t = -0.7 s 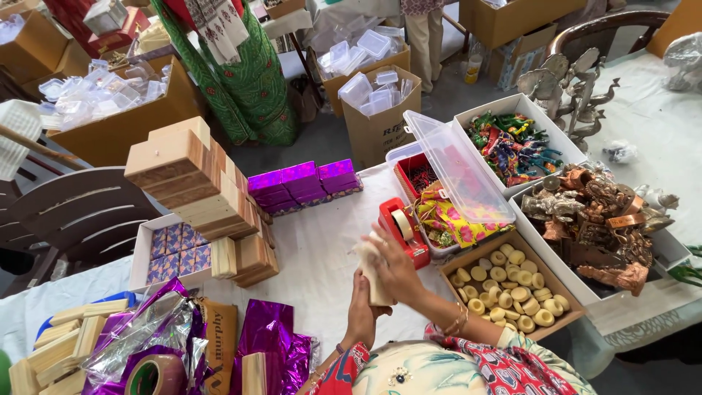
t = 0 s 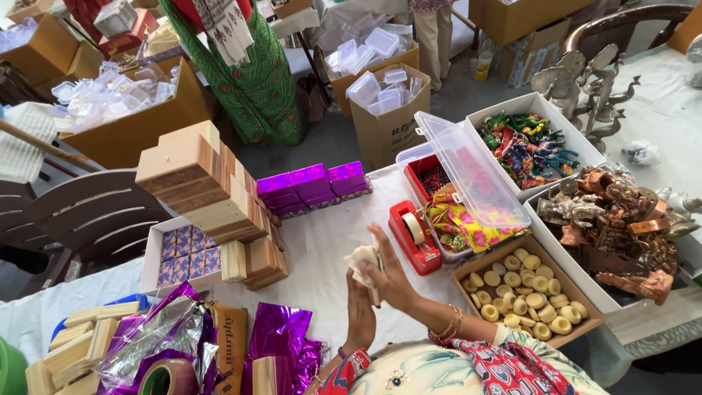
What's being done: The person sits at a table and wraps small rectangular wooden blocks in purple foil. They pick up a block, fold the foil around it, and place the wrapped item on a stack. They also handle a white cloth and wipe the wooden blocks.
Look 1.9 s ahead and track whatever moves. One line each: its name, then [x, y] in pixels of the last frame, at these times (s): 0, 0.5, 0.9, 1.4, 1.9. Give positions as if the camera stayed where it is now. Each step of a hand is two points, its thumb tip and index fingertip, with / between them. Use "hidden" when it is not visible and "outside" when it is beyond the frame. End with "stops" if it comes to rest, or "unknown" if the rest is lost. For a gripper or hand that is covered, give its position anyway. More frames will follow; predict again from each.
small rectangular wooden block: [373, 287] [385, 279] [362, 280] [367, 293] [393, 282]
small white cloth: [361, 262] [390, 237] [361, 263] [386, 263] [403, 265]
left hand: [357, 285]/[355, 264] [391, 295]/[378, 273] [380, 298]/[364, 268] [373, 300]/[369, 291] [330, 259]/[335, 263]
right hand: [363, 263]/[369, 227] [391, 238]/[379, 236] [365, 288]/[352, 275] [388, 251]/[377, 251] [390, 274]/[397, 262]

